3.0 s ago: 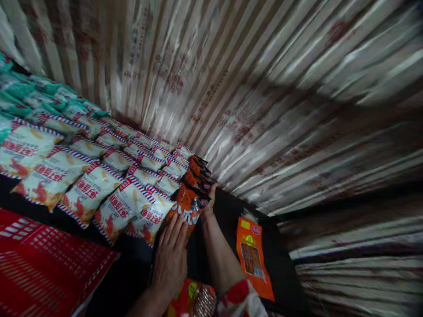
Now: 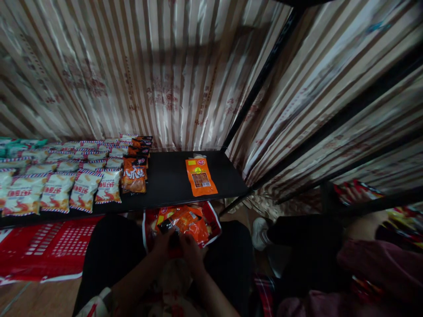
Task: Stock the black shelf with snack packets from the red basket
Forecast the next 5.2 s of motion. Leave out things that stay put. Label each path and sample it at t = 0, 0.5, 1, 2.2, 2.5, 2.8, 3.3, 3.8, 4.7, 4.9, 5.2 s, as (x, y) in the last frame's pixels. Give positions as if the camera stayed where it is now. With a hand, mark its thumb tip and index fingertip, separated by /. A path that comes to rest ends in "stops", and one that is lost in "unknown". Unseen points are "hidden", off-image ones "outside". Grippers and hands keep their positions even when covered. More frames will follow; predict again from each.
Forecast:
orange and black puffy snack bag: (177, 224) (177, 227) (177, 227) (173, 234) (174, 236) (173, 234) (172, 233) (171, 224) (175, 218) (177, 215) (175, 207)
right hand: (180, 236)/(180, 238) (186, 224)/(186, 231) (181, 226)/(185, 228) (180, 226)/(188, 224) (183, 227)/(199, 218) (178, 228)/(176, 224) (171, 243)/(170, 226) (176, 225)/(174, 220) (180, 214)/(175, 215) (182, 208)/(175, 210) (180, 201)/(175, 202)

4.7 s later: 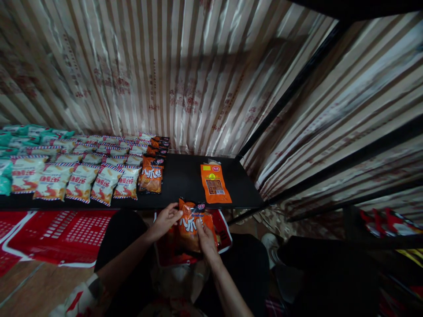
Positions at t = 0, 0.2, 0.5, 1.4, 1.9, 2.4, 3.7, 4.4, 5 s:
orange and black puffy snack bag: (191, 224) (193, 221) (192, 213) (198, 179) (195, 163) (184, 158) (176, 150) stops
left hand: (183, 213)/(182, 207) (187, 220)/(187, 216) (189, 221)/(189, 211) (194, 185)/(193, 180) (188, 171)/(187, 165) (179, 168)/(176, 160) (177, 168)/(175, 161) stops
right hand: (197, 220)/(190, 220) (199, 215)/(190, 215) (199, 207)/(192, 207) (199, 189)/(198, 186) (193, 172)/(195, 170) (184, 164)/(186, 160) (179, 156)/(180, 152) stops

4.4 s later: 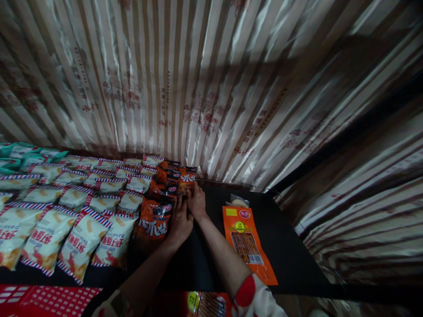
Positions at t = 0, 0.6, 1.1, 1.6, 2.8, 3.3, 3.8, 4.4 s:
flat orange snack stick packet: (208, 305) (208, 305) (208, 305) (208, 305) (198, 302) (191, 307) (197, 314) (197, 316)
left hand: (188, 214)/(187, 199) (186, 215)/(186, 199) (191, 222)/(193, 207) (210, 297)/(218, 292) unknown
right hand: (190, 191)/(194, 181) (190, 193)/(194, 182) (197, 203)/(196, 193) (221, 274)/(211, 251) outside outside outside (224, 263)/(218, 251)

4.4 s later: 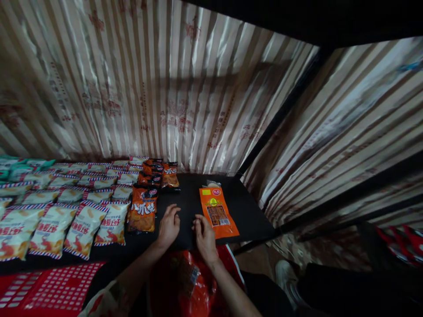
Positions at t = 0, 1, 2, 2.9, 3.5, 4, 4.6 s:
orange and black puffy snack bag: (170, 176) (181, 193) (150, 222) (143, 225) (145, 220) stops
left hand: (175, 217)/(180, 211) (174, 207)/(170, 201) (136, 243)/(136, 234) (142, 235)/(127, 223) stops
right hand: (198, 221)/(195, 217) (187, 205)/(186, 202) (151, 239)/(155, 225) (158, 231)/(157, 224) (158, 191)/(158, 186) (155, 188)/(156, 185) (159, 185)/(160, 185)

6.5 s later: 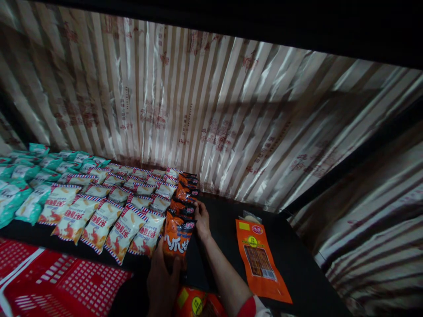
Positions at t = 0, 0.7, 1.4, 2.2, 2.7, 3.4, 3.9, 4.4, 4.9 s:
flat orange snack stick packet: (203, 306) (203, 306) (203, 306) (203, 306) (203, 306) (203, 306) outside outside outside
left hand: (173, 254)/(162, 240) (172, 256)/(162, 240) (172, 255)/(162, 239) (168, 264)/(169, 246) (170, 264)/(172, 247) (185, 292)/(194, 284) outside outside outside

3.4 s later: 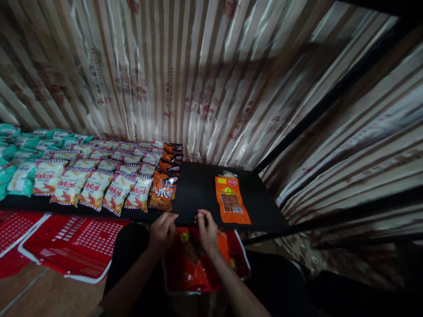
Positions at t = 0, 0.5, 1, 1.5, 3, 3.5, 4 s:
flat orange snack stick packet: (194, 252) (195, 250) (195, 250) (198, 247) (205, 271) (201, 274) (207, 266)
left hand: (172, 222)/(180, 218) (186, 262)/(190, 253) (182, 262)/(188, 252) (182, 259)/(185, 250) (201, 261)/(192, 254) (192, 260)/(183, 250) (198, 254)/(192, 242)
right hand: (200, 215)/(197, 214) (204, 243)/(202, 236) (201, 248)/(199, 240) (203, 245)/(199, 243) (214, 268)/(212, 260) (211, 275)/(205, 263) (216, 270)/(208, 255)

